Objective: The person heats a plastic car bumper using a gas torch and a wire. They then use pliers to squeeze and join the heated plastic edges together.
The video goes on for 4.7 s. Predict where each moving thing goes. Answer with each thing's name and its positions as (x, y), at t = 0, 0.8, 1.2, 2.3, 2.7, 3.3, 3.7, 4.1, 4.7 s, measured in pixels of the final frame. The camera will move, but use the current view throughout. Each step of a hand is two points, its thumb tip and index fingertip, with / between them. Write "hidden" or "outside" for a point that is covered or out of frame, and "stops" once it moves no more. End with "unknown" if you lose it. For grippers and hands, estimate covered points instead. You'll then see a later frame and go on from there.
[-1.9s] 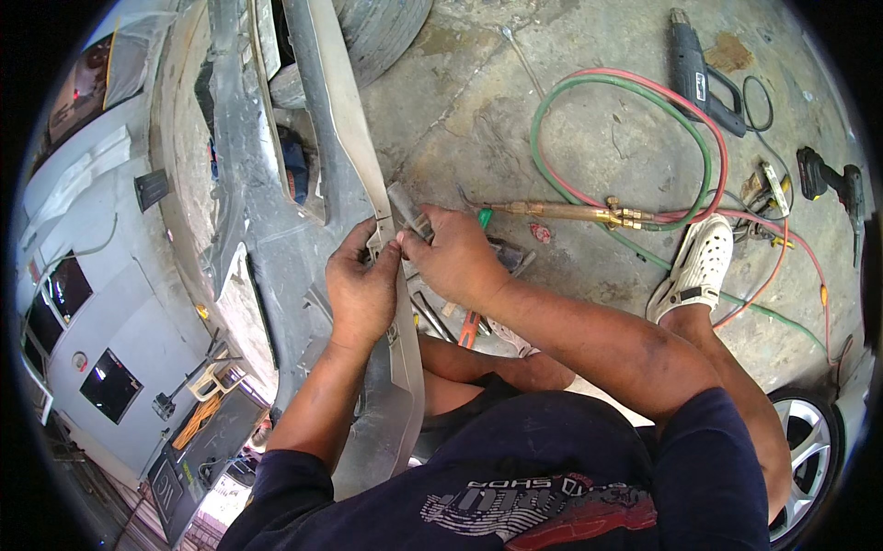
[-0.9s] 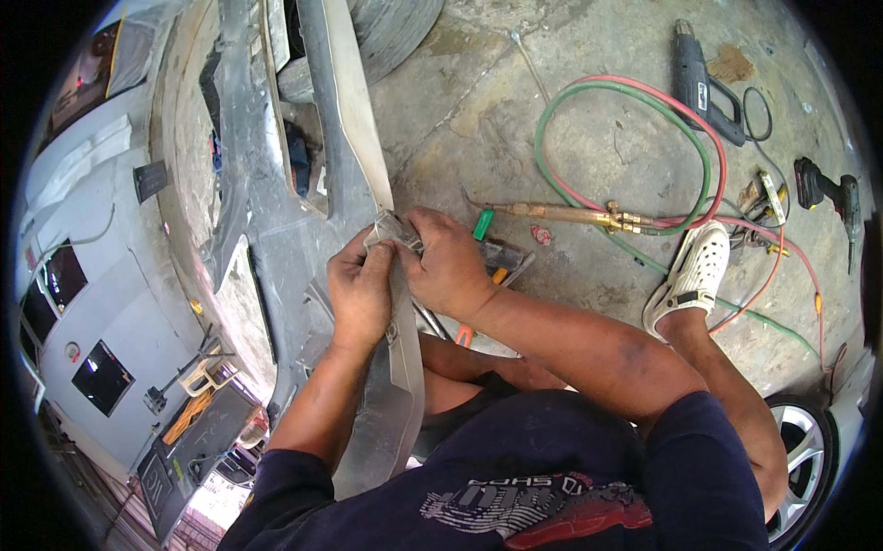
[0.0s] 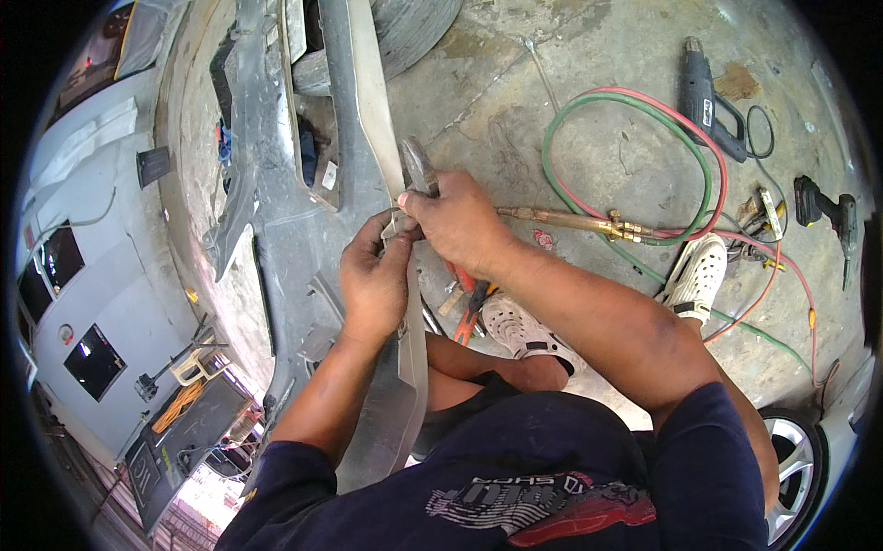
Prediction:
red-handled pliers: (432, 200) (432, 201) (443, 230) (448, 225) (453, 218) (446, 226) (449, 223) (445, 188) (436, 191)
left hand: (401, 237)/(404, 216) (408, 232)/(401, 217) (413, 235)/(391, 205) (412, 236)/(397, 187) (413, 231)/(394, 183) (417, 229)/(404, 185) (417, 229)/(405, 187) (410, 230)/(399, 180) (409, 222)/(393, 207)
right hand: (404, 201)/(413, 212) (410, 198)/(416, 210) (416, 205)/(416, 216) (423, 200)/(416, 203) (421, 201)/(417, 204) (422, 200)/(415, 202) (422, 196)/(416, 200) (423, 198)/(427, 209) (421, 200)/(432, 205)

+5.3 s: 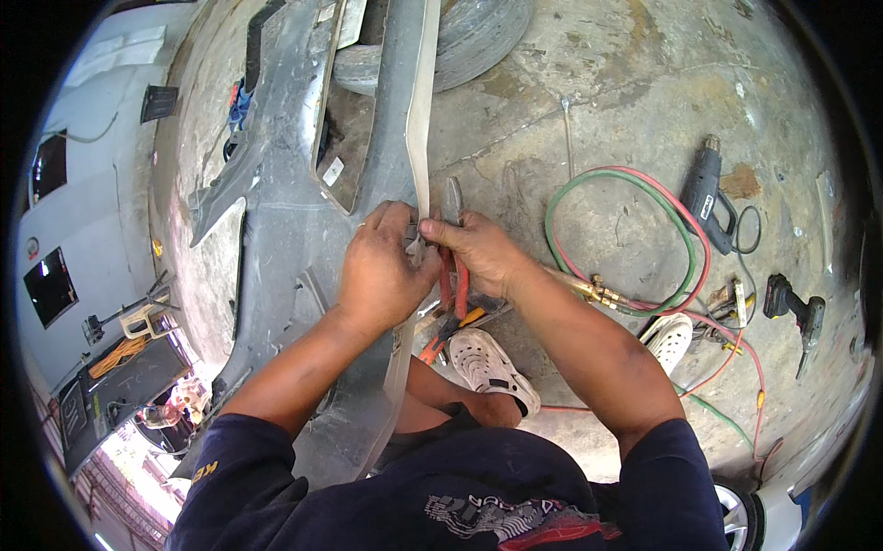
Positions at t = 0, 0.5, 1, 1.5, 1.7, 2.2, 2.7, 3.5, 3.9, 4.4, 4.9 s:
gray plastic car bumper: (294, 182) (276, 183) (260, 215) (280, 247) (272, 270) (251, 299) (276, 274) (277, 275) (278, 272) (278, 279) (274, 271)
red-handled pliers: (454, 248) (441, 222) (415, 306) (460, 332) (431, 313) (426, 318) (446, 312) (456, 315) (449, 310) (448, 319) (441, 310)
left hand: (426, 247)/(409, 226) (415, 270)/(404, 221) (383, 348)/(384, 297) (424, 293)/(388, 258) (463, 503)/(431, 467) (345, 500)/(314, 508) (401, 373)/(392, 376) (410, 375)/(410, 356) (409, 354)/(409, 346) (417, 337)/(408, 354) (395, 341)/(388, 351)
right hand: (426, 224)/(429, 240) (390, 203)/(414, 215) (369, 289)/(385, 295) (398, 289)/(409, 294) (380, 309)/(402, 307) (372, 303)/(401, 305) (391, 298)/(416, 304) (409, 303)/(432, 298) (399, 300)/(423, 298) (392, 304)/(411, 310) (384, 300)/(401, 305)

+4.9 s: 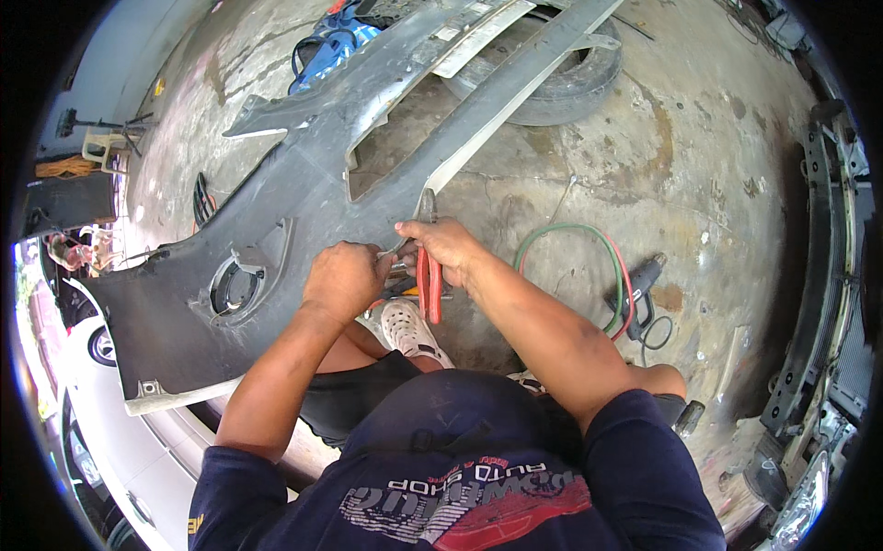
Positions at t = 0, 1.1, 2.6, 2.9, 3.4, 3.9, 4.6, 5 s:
gray plastic car bumper: (328, 154) (332, 159) (326, 161) (329, 158) (336, 154) (355, 149) (336, 164) (353, 151)
red-handled pliers: (429, 258) (510, 276) (446, 186) (421, 200) (385, 182) (416, 152) (414, 161) (485, 208)
left hand: (388, 259)/(371, 267) (386, 271)/(381, 245) (416, 256)/(398, 238) (413, 251)/(396, 242) (400, 251)/(385, 237) (381, 263)/(387, 235) (380, 258)/(371, 239) (382, 262)/(386, 245)
right hand: (396, 226)/(399, 240) (508, 290)/(499, 260) (437, 207)/(434, 197) (450, 160)/(419, 122) (363, 159)/(370, 135) (390, 157)/(386, 143) (380, 146)/(378, 149) (489, 158)/(468, 163)

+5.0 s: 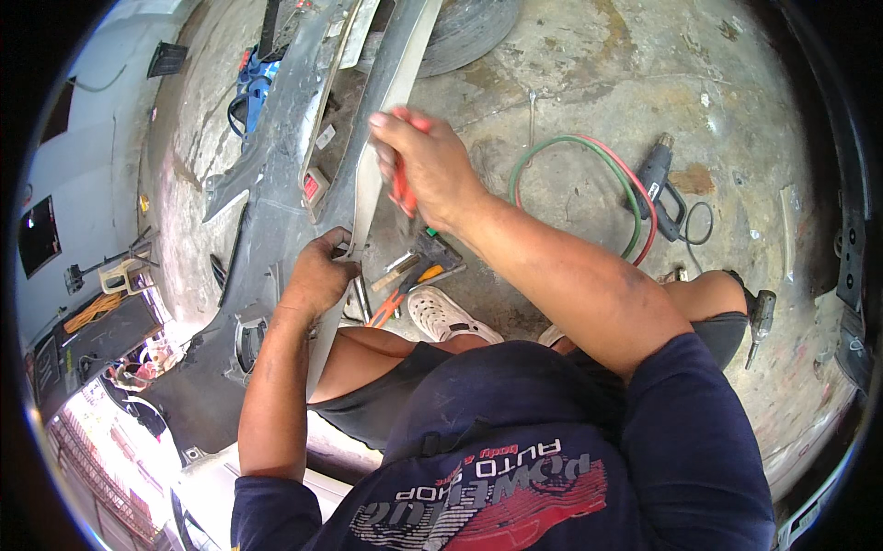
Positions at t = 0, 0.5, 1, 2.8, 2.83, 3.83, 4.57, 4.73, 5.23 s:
gray plastic car bumper: (283, 186) (280, 186) (276, 191) (271, 189) stops
red-handled pliers: (404, 176) (446, 202) (400, 234) (323, 185) (322, 185) (315, 204) (315, 208) (315, 202) (319, 197)
left hand: (357, 269)/(356, 251) (354, 266)/(355, 244) (356, 267)/(357, 247) (370, 243)/(345, 239) (370, 243)/(345, 239) (365, 252)/(341, 231) (366, 254)/(351, 241) (368, 256)/(353, 243) (360, 259)/(350, 247)
right hand: (375, 129)/(367, 143) (429, 157)/(432, 167) (356, 190)/(370, 200) (301, 155)/(293, 126) (300, 155)/(293, 126) (294, 187)/(274, 168) (317, 189)/(283, 162) (315, 186)/(280, 158) (299, 174)/(288, 153)

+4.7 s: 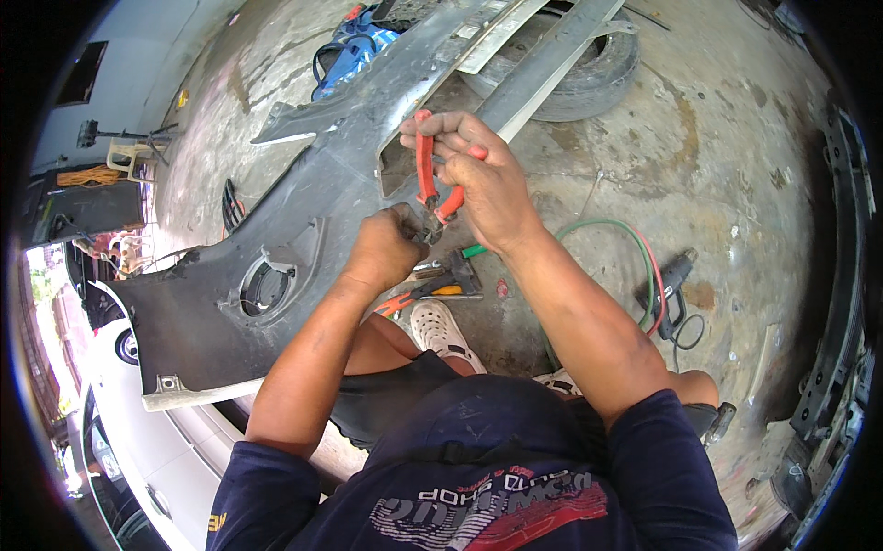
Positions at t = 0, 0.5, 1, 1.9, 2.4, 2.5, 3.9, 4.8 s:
red-handled pliers: (437, 186) (435, 183) (438, 181) (427, 160) (435, 179) (433, 182) (434, 181) (447, 181)
right hand: (446, 172)/(422, 129) (429, 152)/(427, 129) (435, 164)/(409, 126) (411, 157)/(417, 136) (429, 152)/(419, 124) (419, 153)/(416, 128) (427, 147)/(398, 126) (456, 162)/(424, 125)

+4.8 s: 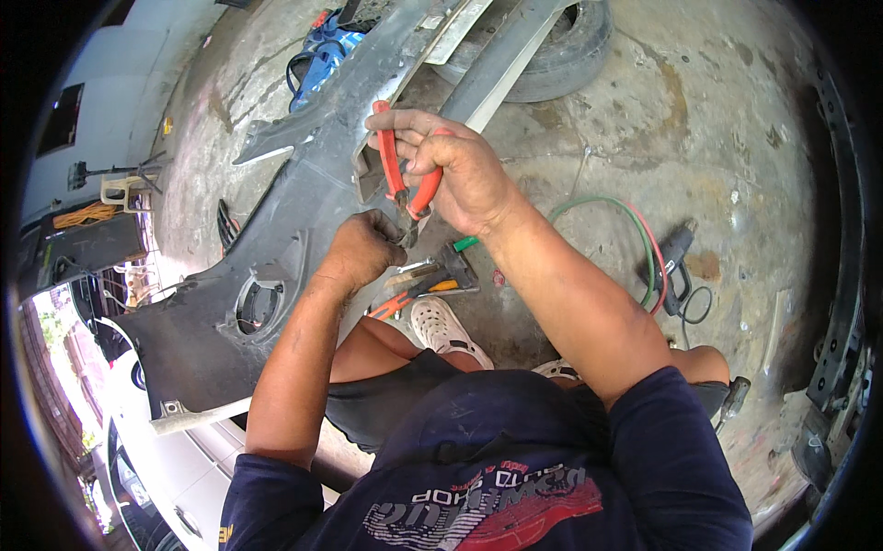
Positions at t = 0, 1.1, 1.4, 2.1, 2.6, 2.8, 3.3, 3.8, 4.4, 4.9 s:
red-handled pliers: (408, 182) (411, 179) (409, 178) (400, 182) (385, 186) (382, 185) (391, 189) (389, 191) stops
left hand: (401, 259)/(390, 243) (403, 260)/(401, 240) (403, 261)/(401, 242) (404, 259)/(399, 246) (400, 259)/(396, 242) (401, 260)/(396, 241) (401, 261)/(397, 243) (400, 261)/(393, 243) (399, 259)/(394, 243) (381, 232)/(387, 236)
right hand: (414, 161)/(378, 128) (407, 156)/(395, 132) (407, 158)/(392, 131) (385, 155)/(376, 132) (333, 132)/(343, 150) (331, 142)/(336, 149) (343, 147)/(332, 140) (341, 140)/(332, 140) (343, 140)/(340, 152) (340, 137)/(344, 159)

